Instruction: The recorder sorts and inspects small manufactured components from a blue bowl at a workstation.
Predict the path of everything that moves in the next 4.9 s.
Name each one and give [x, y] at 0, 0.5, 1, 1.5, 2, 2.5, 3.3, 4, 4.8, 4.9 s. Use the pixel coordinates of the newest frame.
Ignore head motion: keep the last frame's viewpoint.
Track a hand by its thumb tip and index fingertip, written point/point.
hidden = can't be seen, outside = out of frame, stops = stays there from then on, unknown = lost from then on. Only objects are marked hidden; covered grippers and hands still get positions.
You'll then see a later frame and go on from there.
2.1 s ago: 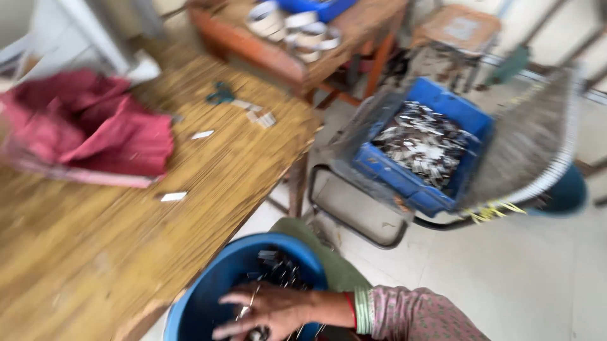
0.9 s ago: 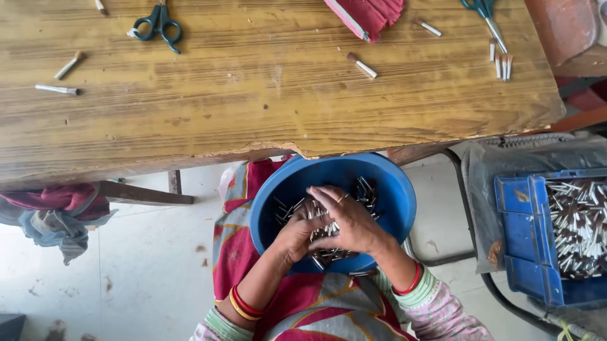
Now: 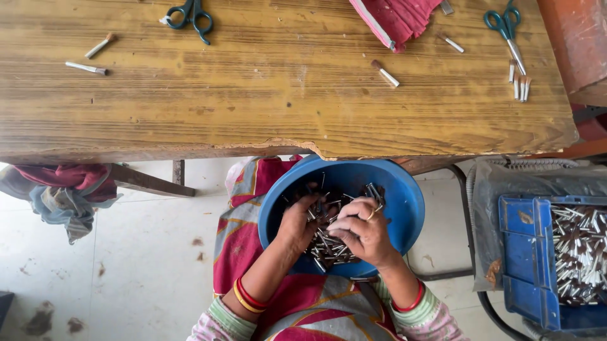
bunch of small brush heads: [321, 214] [324, 216] [327, 229] [352, 212] [355, 210] [328, 234] [338, 227] [329, 238] [358, 221] [359, 220]
left hand: [317, 194]/[320, 189] [336, 227]/[327, 187] [339, 230]/[341, 198] [330, 234]/[334, 213] [323, 249]/[330, 209] [344, 242]/[327, 192] [344, 238]/[322, 188] [336, 228]/[334, 209] [321, 242]/[327, 231] [327, 239]/[333, 224]
right hand: [327, 236]/[326, 221] [332, 225]/[329, 207] [320, 249]/[316, 207] [359, 190]/[361, 201] [374, 188]/[362, 196] [349, 237]/[346, 241] [329, 230]/[329, 223] [317, 262]/[327, 202] [360, 205]/[362, 216] [367, 198]/[365, 210]

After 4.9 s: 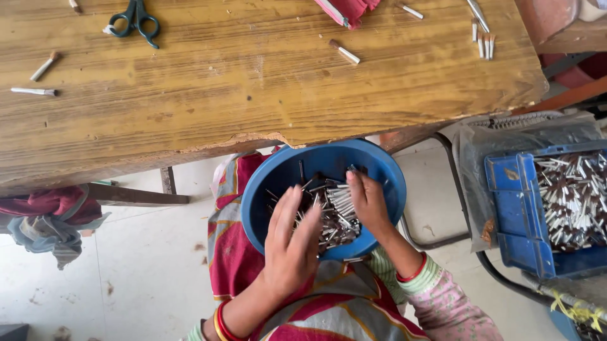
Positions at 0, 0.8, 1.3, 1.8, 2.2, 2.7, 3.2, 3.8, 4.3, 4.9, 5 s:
bunch of small brush heads: [342, 199] [291, 204] [316, 237] [292, 225] [290, 217] [295, 211] [297, 210] [305, 208] [299, 213] [317, 221] [322, 225]
flat metal comb: hidden hidden hidden hidden [322, 182] [314, 212] [327, 213] [331, 201] [324, 212] [326, 197] [332, 196]
left hand: [310, 224]/[313, 208] [300, 209]/[300, 195] [323, 231]/[324, 206] [299, 216]/[294, 195] [296, 208]/[295, 186] [314, 221]/[281, 171] [318, 219]/[285, 167] [323, 218]/[285, 167] [319, 222]/[288, 170] [316, 206]/[321, 197] [322, 213]/[322, 200]
right hand: [347, 175]/[348, 188] [327, 218]/[331, 205] [309, 258]/[293, 217] [318, 214]/[314, 199] [334, 194]/[328, 184] [335, 197]/[325, 196] [338, 198]/[332, 198] [339, 193]/[332, 191] [342, 193]/[334, 192] [312, 246]/[307, 190] [305, 251]/[302, 192]

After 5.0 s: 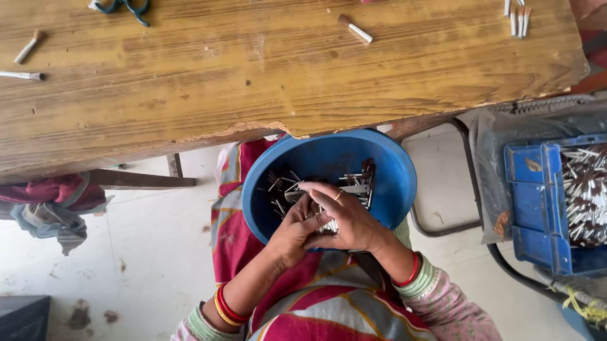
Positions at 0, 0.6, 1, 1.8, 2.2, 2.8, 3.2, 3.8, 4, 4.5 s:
bunch of small brush heads: [324, 221] [305, 243] [291, 219] [297, 207] [310, 209] [296, 205] [310, 209] [308, 214] [309, 208] [318, 233]
flat metal comb: [336, 189] [326, 193] [324, 197] [320, 208] [335, 187] [328, 198] [322, 184] [321, 180] [323, 194] [320, 205]
left hand: [325, 208]/[326, 194] [313, 233]/[316, 210] [295, 207]/[296, 188] [320, 222]/[294, 164] [326, 222]/[301, 164] [322, 210]/[291, 155] [326, 219]/[291, 162] [324, 221]/[298, 162] [327, 222]/[294, 163] [318, 216]/[324, 207]
right hand: [306, 248]/[303, 187] [298, 261]/[275, 223] [326, 200]/[323, 192] [337, 195]/[330, 195] [338, 191]/[329, 189] [336, 188]/[331, 185] [335, 189]/[327, 187] [336, 186]/[329, 183] [341, 189]/[333, 188] [316, 243]/[298, 212]

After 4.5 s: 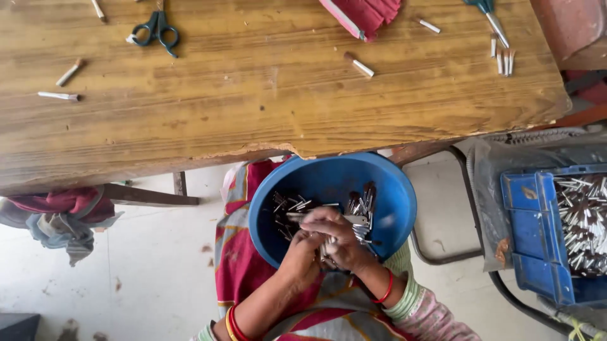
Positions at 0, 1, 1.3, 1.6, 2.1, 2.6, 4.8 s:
bunch of small brush heads: [325, 246] [296, 223] [298, 220] [306, 220] [317, 224] [318, 220] [385, 244]
flat metal comb: [328, 219] [335, 214] [337, 212] [333, 210] [332, 203] [342, 197] hidden
left hand: [325, 230]/[331, 222] [301, 215]/[301, 200] [306, 214]/[300, 189] [324, 228]/[303, 182] [331, 235]/[302, 179] [333, 230]/[300, 174] [398, 237]/[404, 217]
right hand: [323, 255]/[307, 224] [327, 220]/[323, 210] [350, 207]/[350, 204] [345, 212]/[340, 207] [341, 206]/[336, 204] [346, 204]/[339, 201] [338, 261]/[346, 241]

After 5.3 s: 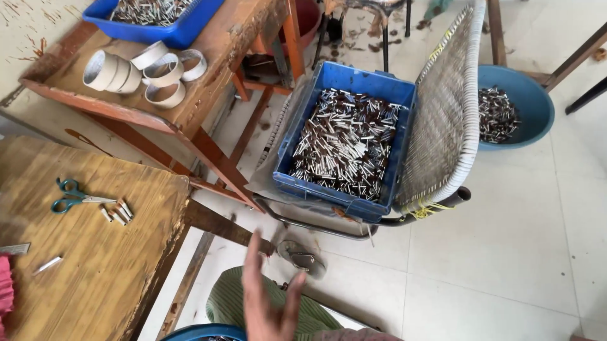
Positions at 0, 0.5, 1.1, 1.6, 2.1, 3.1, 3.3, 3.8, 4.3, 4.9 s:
left hand: [302, 275]/[257, 240] outside outside outside outside outside outside outside outside outside

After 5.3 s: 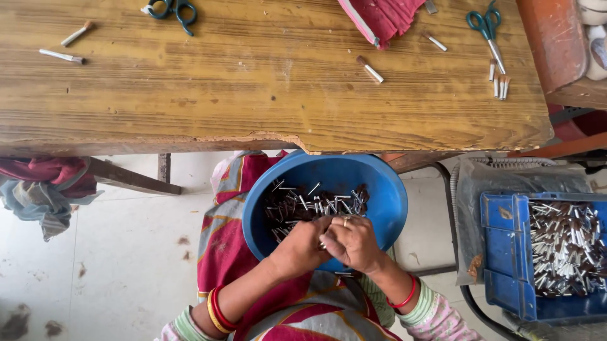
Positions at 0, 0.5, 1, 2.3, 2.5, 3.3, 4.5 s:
bunch of small brush heads: [325, 239] [344, 209] [339, 212] [335, 211] [334, 219] [294, 230] [306, 228]
left hand: [328, 248]/[330, 212] [311, 237]/[324, 218] [304, 230]/[318, 205] [326, 230]/[328, 222] [322, 236]/[319, 187] [303, 220]/[299, 206] [317, 242]/[297, 188]
right hand: [320, 237]/[332, 237] [360, 188]/[349, 200] [348, 192]/[342, 208] [349, 193]/[342, 209] [337, 208]/[347, 218] [332, 224]/[333, 202] [333, 216]/[321, 211]

